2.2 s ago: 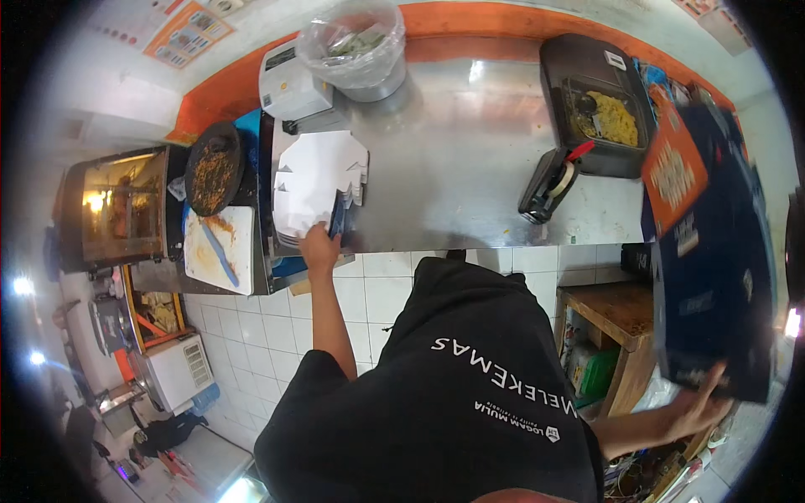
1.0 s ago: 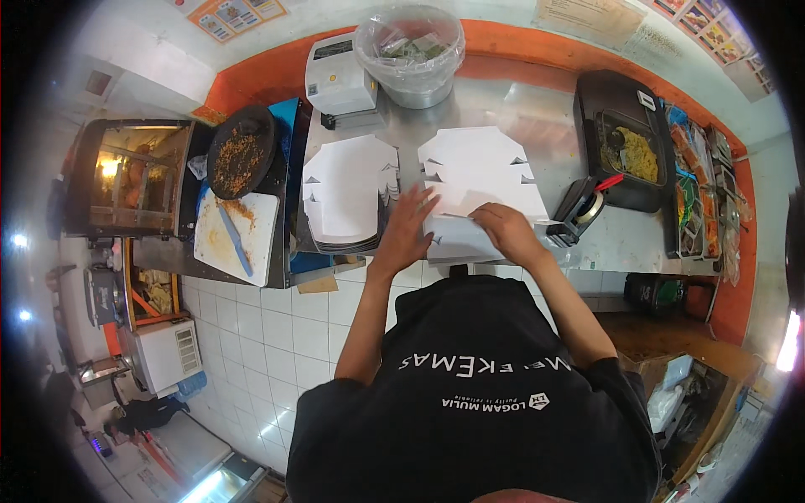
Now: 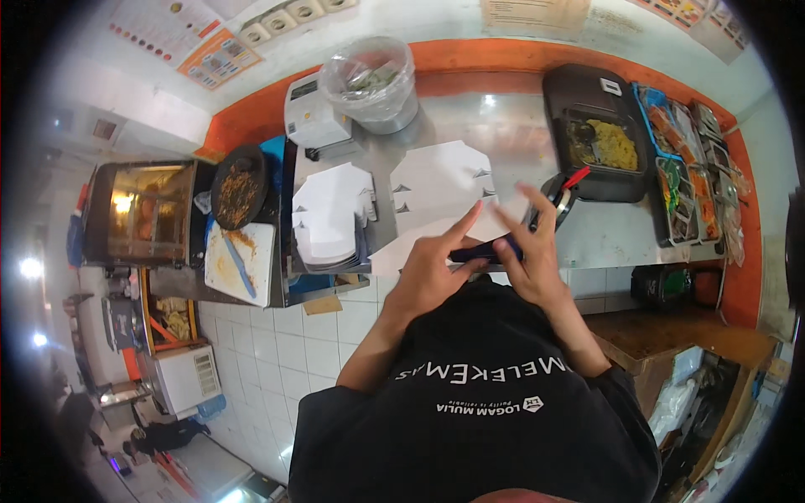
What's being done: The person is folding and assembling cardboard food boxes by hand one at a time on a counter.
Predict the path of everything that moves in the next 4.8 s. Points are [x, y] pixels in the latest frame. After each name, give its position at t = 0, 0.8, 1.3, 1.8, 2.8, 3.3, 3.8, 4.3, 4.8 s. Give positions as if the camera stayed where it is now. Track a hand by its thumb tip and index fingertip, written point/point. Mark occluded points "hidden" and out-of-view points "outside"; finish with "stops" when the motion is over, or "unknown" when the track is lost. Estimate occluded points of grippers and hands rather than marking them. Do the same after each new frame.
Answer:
white and blue cardboard box blank: [450, 239] [409, 188] [312, 163] [300, 179] [323, 210] [288, 207] stops
white and blue cardboard box blank: hidden hidden hidden [435, 205] [435, 205] [417, 209] [374, 220] [363, 223] [337, 176]
left hand: [481, 259]/[491, 218] [421, 189]/[437, 171] [343, 184]/[354, 176] [342, 244]/[347, 217] [351, 273]/[354, 248] [378, 230]/[390, 226] [351, 223]/[367, 196] [339, 224]/[350, 180] [366, 243]/[378, 242]
right hand: [496, 242]/[499, 210] [487, 228]/[479, 213] [375, 206]/[364, 174] [352, 210]/[354, 195] [442, 265]/[442, 258] [423, 239]/[405, 229] [360, 218]/[366, 192] [346, 236]/[338, 218] [403, 185]/[435, 147]

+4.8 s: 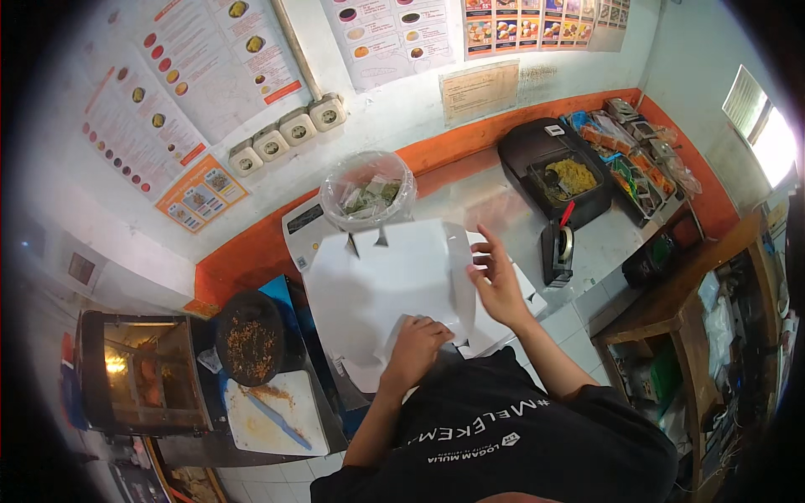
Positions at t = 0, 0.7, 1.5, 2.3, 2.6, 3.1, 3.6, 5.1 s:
white and blue cardboard box blank: [387, 289] [398, 289] [349, 300] [365, 322] [363, 329] [368, 334] stops
left hand: [440, 342]/[450, 336] [383, 304]/[381, 284] [381, 318]/[387, 308] [383, 377]/[386, 369] [396, 389]/[395, 379] [385, 397]/[382, 389] [395, 388]/[387, 368] [474, 336]/[467, 305]
right hand: [467, 271]/[481, 229] [438, 322]/[410, 311] [401, 326]/[394, 298] [410, 347]/[408, 344] [400, 380]/[397, 373] [414, 384]/[406, 376] [497, 350]/[479, 335] [494, 318]/[494, 316]

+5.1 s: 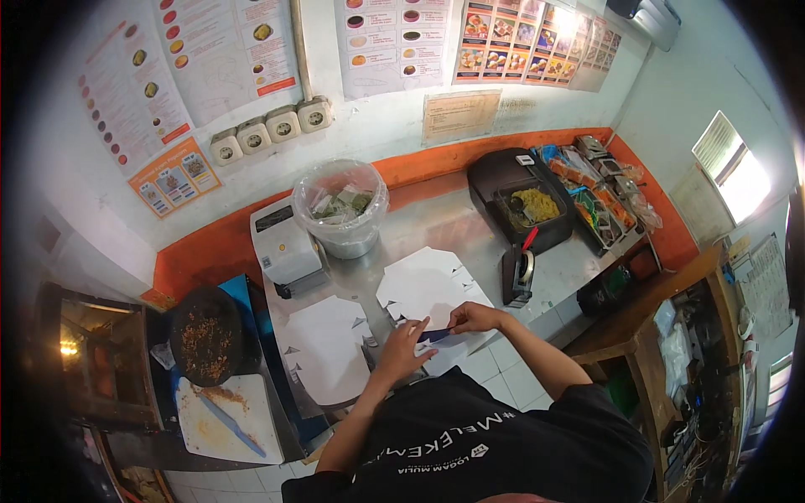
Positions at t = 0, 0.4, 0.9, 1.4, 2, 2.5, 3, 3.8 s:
white and blue cardboard box blank: [431, 293] [436, 288] [444, 289] [433, 284] [427, 278] [452, 331] [448, 325] [427, 328]
left hand: [434, 350]/[428, 320] [419, 325]/[424, 308] [444, 344]/[445, 319] [445, 334]/[442, 304] [419, 331]/[401, 294] [424, 329]/[426, 315] [434, 329]/[438, 289] [433, 341]/[435, 300]
right hand: [453, 335]/[453, 333] [473, 314]/[466, 309] [463, 318]/[468, 311] [447, 322]/[452, 315] [454, 292]/[462, 284] [491, 314]/[482, 318] [456, 321]/[458, 296] [449, 320]/[453, 279]

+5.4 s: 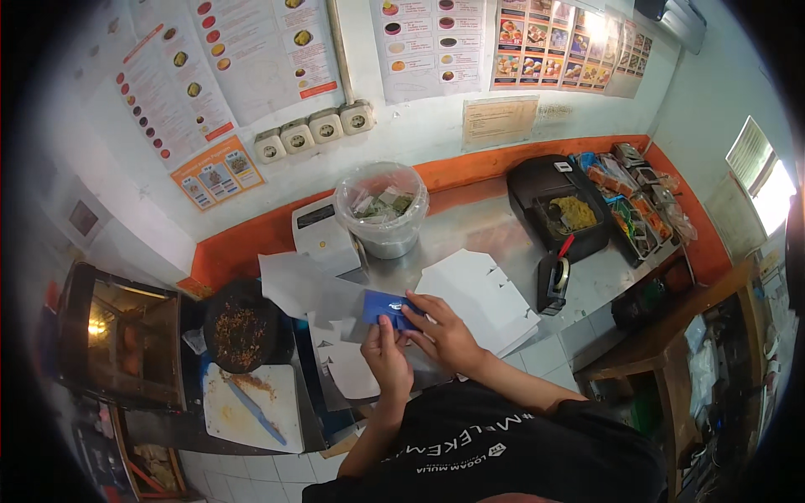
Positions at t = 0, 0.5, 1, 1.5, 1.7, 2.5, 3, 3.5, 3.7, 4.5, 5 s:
white and blue cardboard box blank: [346, 302] [352, 288] [358, 305] [361, 310] [373, 330] [373, 330] [373, 330] [373, 330] [373, 330] [373, 330] hidden
white and blue cardboard box blank: [478, 303] [478, 303] [478, 303] [472, 304] [468, 290] [478, 329] [484, 322] [448, 272] [450, 300] [367, 295] [354, 308]
left hand: [379, 316]/[395, 315] [369, 364]/[382, 343] [378, 379]/[389, 364] [387, 395]/[385, 380] [391, 403]/[386, 389] [445, 347]/[455, 343] [455, 338]/[458, 302] [464, 354]/[473, 335] [423, 321]/[428, 295] [404, 316]/[419, 309] [379, 373]/[378, 362]
right hand: [408, 339]/[403, 307] [410, 352]/[409, 337] [478, 371]/[469, 350] [474, 353]/[475, 350] [474, 341]/[472, 338] [495, 328]/[486, 324] [470, 337]/[466, 323] [517, 283]/[521, 253] [481, 331]/[462, 313] [435, 325]/[430, 295] [404, 341]/[406, 317]

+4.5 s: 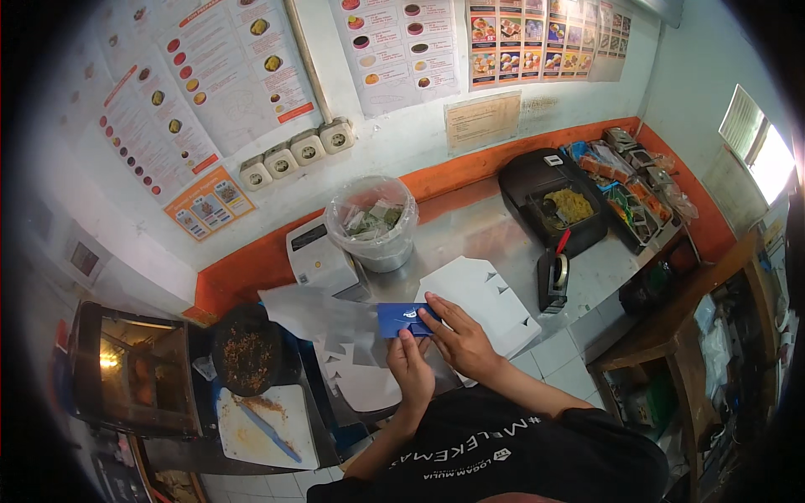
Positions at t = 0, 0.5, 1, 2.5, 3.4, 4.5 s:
white and blue cardboard box blank: [355, 319] [349, 329] [354, 352] [365, 354] [377, 361] [377, 361]
white and blue cardboard box blank: [481, 311] [481, 311] [481, 311] [481, 311] [481, 311] [483, 294]
left hand: [398, 333]/[414, 324] [383, 389]/[382, 378] [361, 402]/[365, 397] [392, 414]/[385, 408] [446, 374]/[436, 347] [464, 338]/[453, 322]
right hand: [430, 340]/[421, 311] [405, 356]/[404, 332] [393, 378]/[390, 374] [411, 398]/[414, 392] [484, 367]/[482, 357] [516, 315]/[509, 319]

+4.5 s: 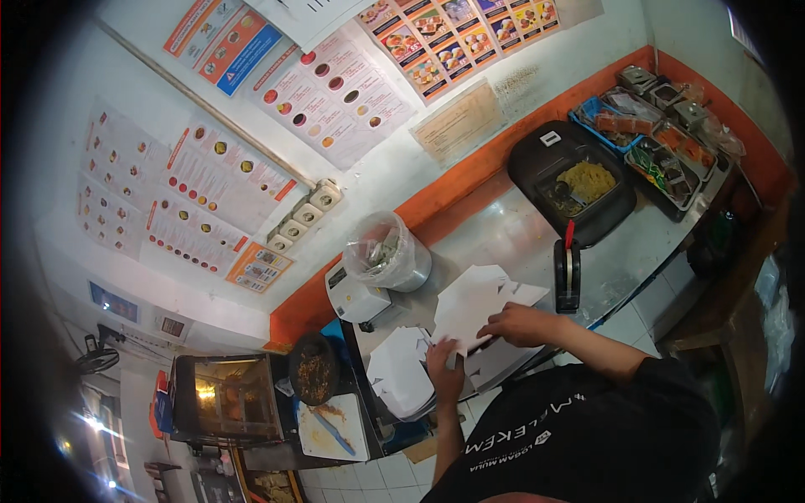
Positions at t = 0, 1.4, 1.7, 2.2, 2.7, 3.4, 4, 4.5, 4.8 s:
white and blue cardboard box blank: [481, 308] [458, 285] [460, 300] [415, 317] [403, 330] [394, 366] [399, 367] stops
left hand: [464, 353]/[450, 339] [512, 345]/[513, 326] [446, 323]/[443, 303] [434, 326]/[445, 317] [461, 363]/[458, 338] [424, 402]/[427, 395] [442, 395]/[431, 387] [492, 378]/[489, 367] [471, 362]/[469, 357]
right hand: [501, 333]/[494, 336] [526, 280]/[526, 244] [502, 333]/[482, 327] [476, 333]/[458, 311] [461, 332]/[457, 304] [521, 376]/[513, 359] [524, 358]/[514, 348] [523, 356]/[522, 349] [506, 342]/[507, 341]

